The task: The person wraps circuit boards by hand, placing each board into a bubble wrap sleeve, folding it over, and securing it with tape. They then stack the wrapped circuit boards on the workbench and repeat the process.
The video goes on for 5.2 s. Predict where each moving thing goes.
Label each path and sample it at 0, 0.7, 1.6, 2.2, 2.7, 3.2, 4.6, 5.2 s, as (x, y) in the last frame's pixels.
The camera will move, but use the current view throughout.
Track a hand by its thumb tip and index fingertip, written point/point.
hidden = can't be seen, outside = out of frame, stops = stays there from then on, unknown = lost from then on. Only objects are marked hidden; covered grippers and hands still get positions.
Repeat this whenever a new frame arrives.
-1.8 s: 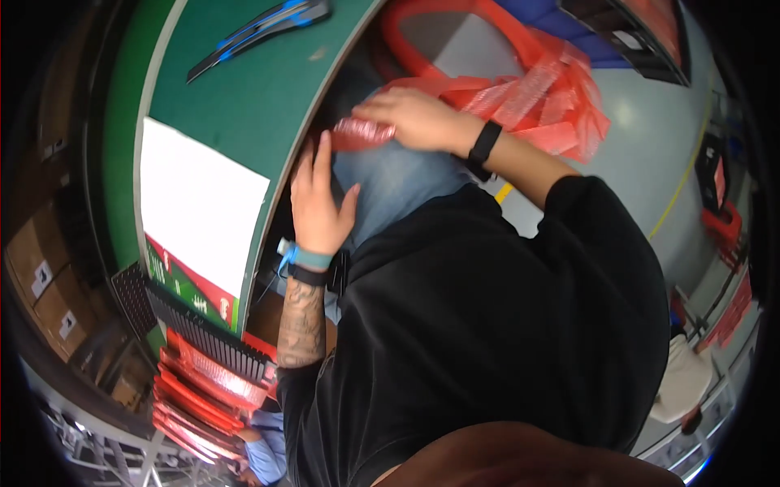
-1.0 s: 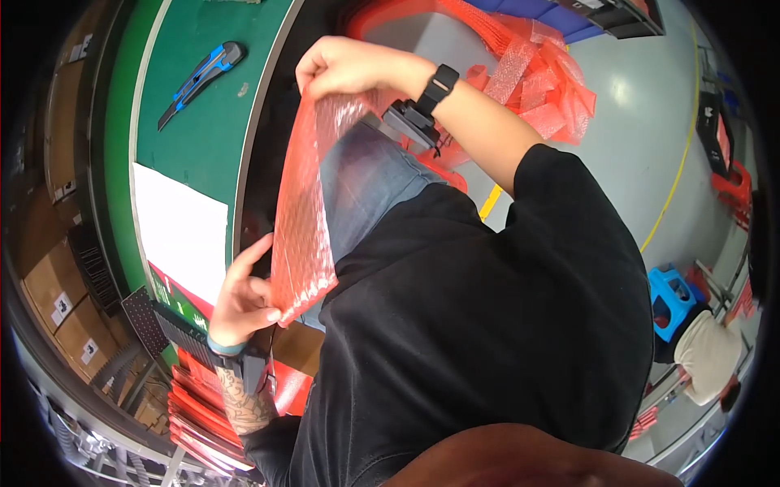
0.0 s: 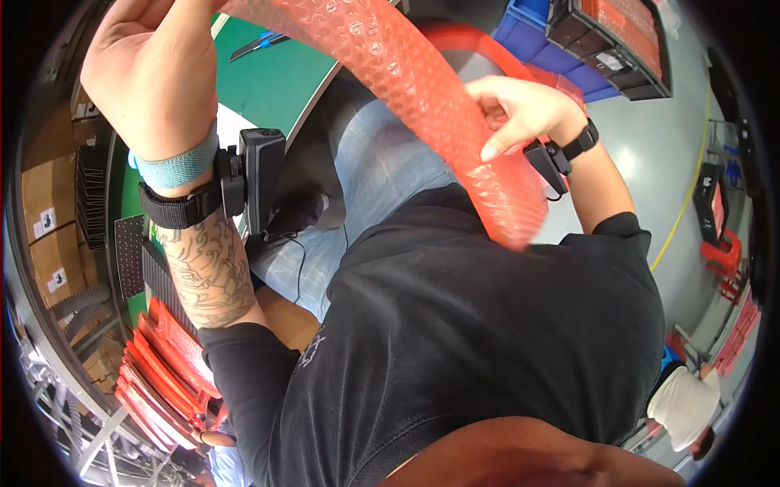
red bubble wrap sleeve: (408, 79) (419, 39) (384, 121) (259, 109) (253, 208) (283, 182) (220, 181) (270, 198)
black dotted circuit board: (130, 256) (130, 256) (130, 256) (130, 256) (130, 256) (130, 256) (108, 286) (202, 197)
left hand: outside (328, 172)/(327, 165) (391, 217)/(400, 166) (149, 170)/(150, 135) (68, 263)/(74, 236) (147, 166)/(122, 208) (243, 204)/(225, 191) (231, 215)/(217, 210)

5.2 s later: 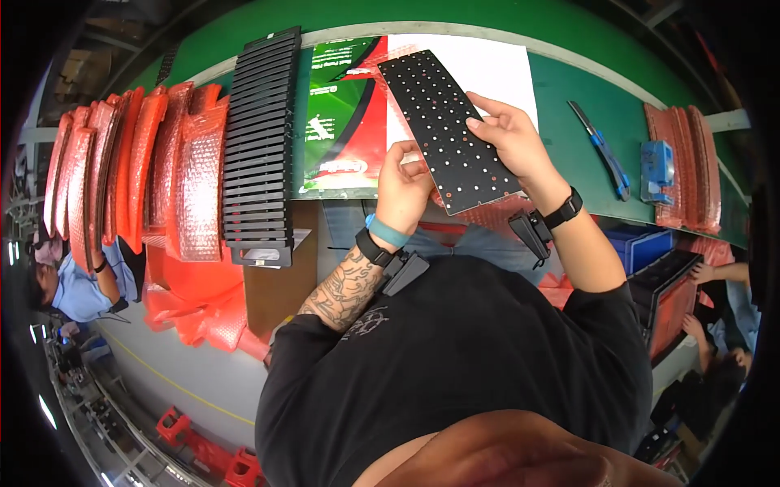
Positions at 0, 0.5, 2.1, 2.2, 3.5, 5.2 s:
red bubble wrap sleeve: (487, 212) (491, 206) (422, 142) (421, 142) (504, 187) (504, 127)
black dotted circuit board: (447, 128) (438, 126) (445, 127) (443, 128) (502, 167) hidden
left hand: (438, 169)/(425, 142) (436, 168)/(425, 151) (470, 189)/(465, 187) (469, 188)/(463, 186) (504, 130)/(523, 127) (521, 126)/(501, 90)
right hand: (469, 121)/(466, 96) (460, 118)/(453, 92) (425, 72)/(408, 47) (427, 70)/(411, 45) (544, 219)/(518, 207) unknown

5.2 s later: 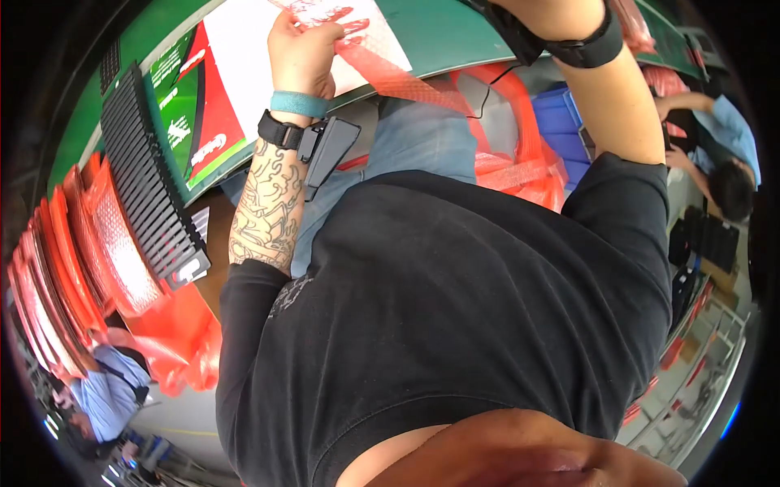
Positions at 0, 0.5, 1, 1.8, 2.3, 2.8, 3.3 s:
red bubble wrap sleeve: (335, 27) outside (454, 35) (310, 35) (295, 31) (304, 32) (301, 37)
left hand: (346, 14)/outside (444, 58)/outside (445, 144)/(465, 41) (283, 54)/(326, 30) (296, 65)/(322, 47) (309, 64)/(325, 50) (314, 63)/(324, 48)

